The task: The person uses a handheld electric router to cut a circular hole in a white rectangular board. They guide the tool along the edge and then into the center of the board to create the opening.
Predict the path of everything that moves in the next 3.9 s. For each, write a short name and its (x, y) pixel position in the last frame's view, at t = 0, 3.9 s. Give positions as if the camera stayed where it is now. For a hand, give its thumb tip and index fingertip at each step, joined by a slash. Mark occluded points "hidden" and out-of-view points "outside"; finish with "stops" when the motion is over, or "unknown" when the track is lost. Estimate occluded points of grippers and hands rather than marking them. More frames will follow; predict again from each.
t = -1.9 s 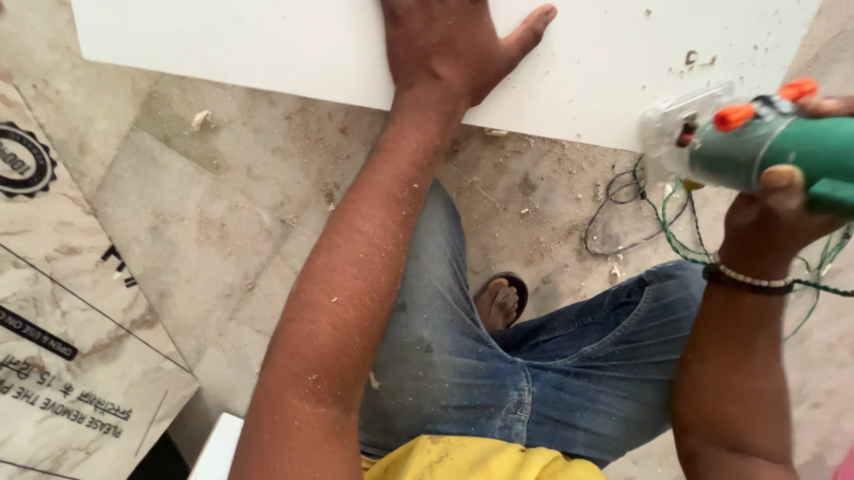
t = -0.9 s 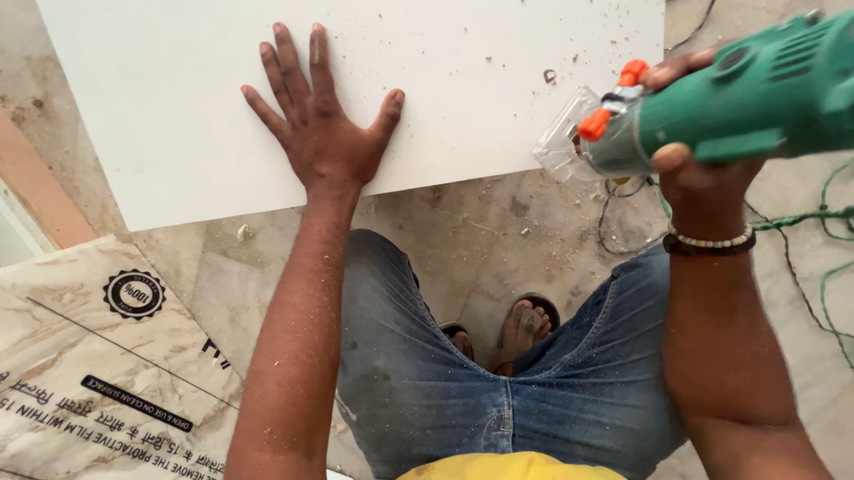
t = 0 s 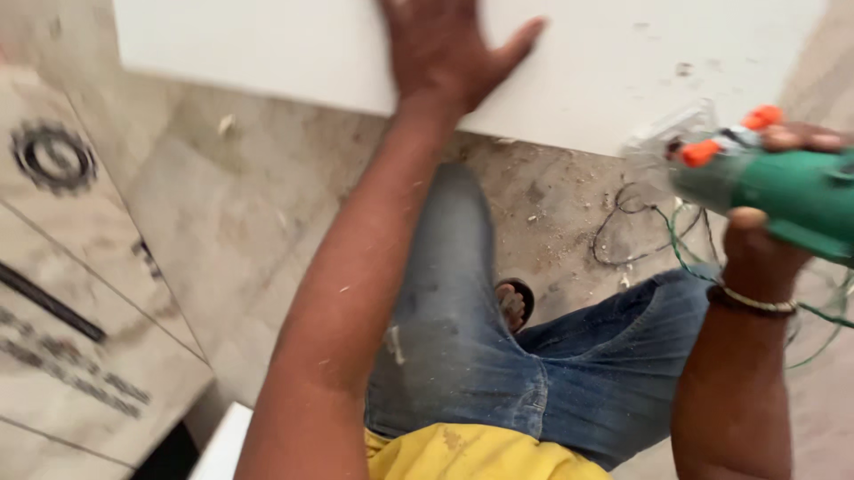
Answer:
green handheld electric router: (774, 187) (770, 143)
right hand: (729, 214)/(807, 154) (835, 185)/(831, 138)

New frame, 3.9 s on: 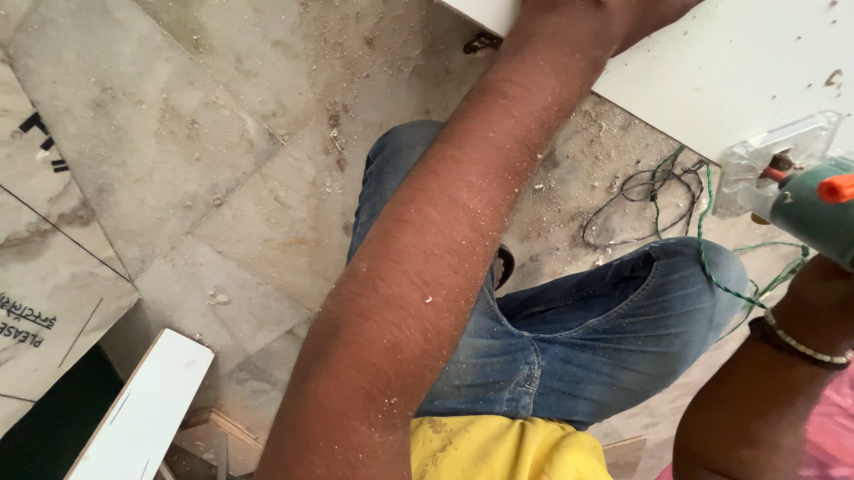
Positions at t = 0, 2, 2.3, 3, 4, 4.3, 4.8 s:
green handheld electric router: (814, 203) hidden hidden (778, 261) outside outside outside
white rectangular board: (707, 56) (707, 56) (707, 56) (707, 56) outside outside (698, 107)

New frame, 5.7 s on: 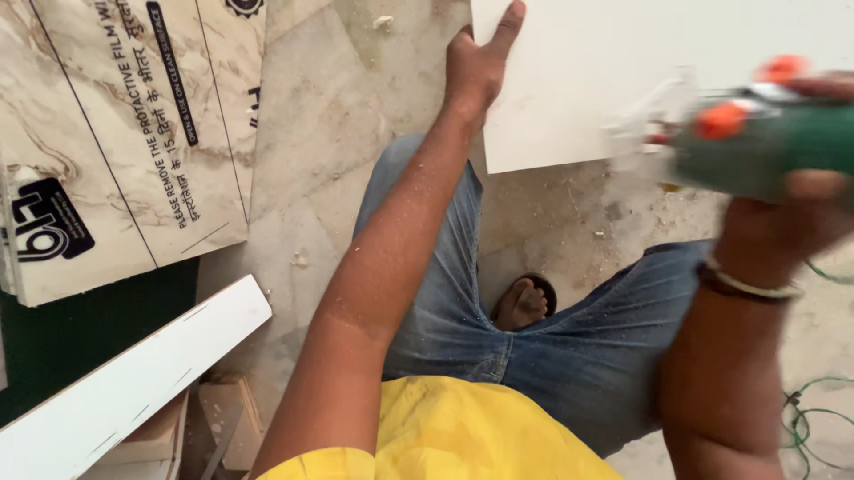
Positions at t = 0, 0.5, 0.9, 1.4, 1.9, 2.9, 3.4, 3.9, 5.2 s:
green handheld electric router: (767, 144) (728, 131) (717, 143) (717, 114) (705, 126) (776, 108) (800, 125) (825, 144) (669, 125)
white rectangular board: (627, 60) (605, 49) (618, 57) (615, 57) (632, 46) (642, 79) (628, 96) (615, 92) (584, 71)
left hand: (519, 11)/(508, 31) (536, 11)/(502, 20) (547, 17)/(520, 14) (557, 11)/(525, 6) (552, 17)/(531, 21) (555, 17)/(525, 21) (582, 213)/(549, 189) (566, 137)/(562, 136) (547, 49)/(529, 47)
right hand: (736, 153)/(817, 69) (683, 162)/(748, 80) (719, 170)/(775, 90) (682, 166)/(754, 83) (672, 157)/(735, 73) (812, 160)/outside unknown

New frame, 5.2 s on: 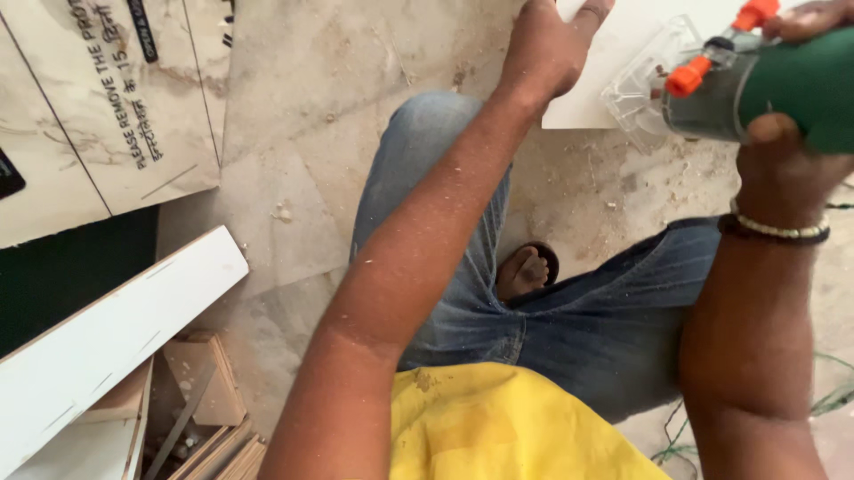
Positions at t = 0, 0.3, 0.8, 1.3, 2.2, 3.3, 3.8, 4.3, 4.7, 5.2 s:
green handheld electric router: (767, 91) (805, 89) (773, 82) (709, 120) (759, 71) outside outside outside outside outside
white rectangular board: (647, 29) (659, 37) (638, 18) outside outside outside outside outside outside outside
left hand: outside outside outside (549, 2)/outside outside outside outside outside outside outside
right hand: (744, 152)/(811, 33) (798, 153)/outside (727, 134)/(825, 28) (619, 123)/(673, 68) (694, 126)/(707, 22) outside unknown

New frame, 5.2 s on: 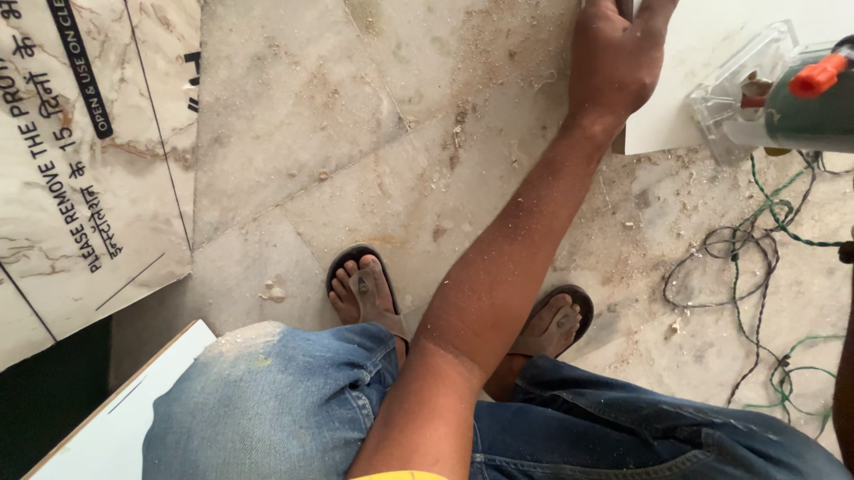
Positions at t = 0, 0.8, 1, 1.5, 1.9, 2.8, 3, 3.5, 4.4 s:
green handheld electric router: (807, 100) (792, 119) (787, 120) (784, 123) (781, 128) (792, 126) (805, 120) (791, 109) outside
white rectangular board: (721, 29) (725, 26) (723, 25) (723, 24) (722, 28) (732, 25) (735, 20) (731, 19) outside
left hand: outside/(643, 40) outside/(648, 36) outside/(646, 31) outside/(638, 16) outside/(638, 16) outside/(639, 4) outside outside outside
right hand: (798, 114)/(852, 42) (782, 129)/(840, 54) (773, 127)/(828, 51) (766, 132)/(826, 56) (770, 144)/(837, 64) (763, 139)/(834, 56) (767, 136)/(842, 50) (748, 119)/(823, 26) (765, 159)/outside

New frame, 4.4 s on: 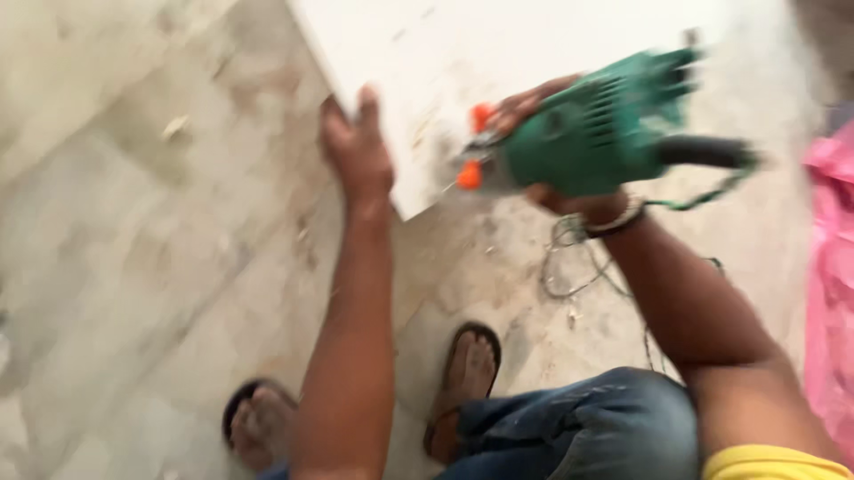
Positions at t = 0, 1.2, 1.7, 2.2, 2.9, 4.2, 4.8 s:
green handheld electric router: (587, 133) (612, 134) (580, 152) (581, 159) (570, 140) (582, 141) (599, 145)
white rectangular board: (500, 47) (523, 54) (507, 63) (506, 67) (483, 68) (486, 73) (483, 83)
left hand: (368, 90)/(362, 91) (408, 87)/(404, 93) (403, 84)/(402, 93) (405, 83)/(401, 93) (409, 80)/(401, 86) (398, 79)/(394, 84) (403, 85)/(395, 90)
right hand: (526, 185)/(536, 106) (548, 185)/(567, 108) (547, 185)/(568, 121) (552, 201)/(569, 120) (555, 182)/(576, 105) (556, 166)/(586, 99) (574, 182)/(600, 114)

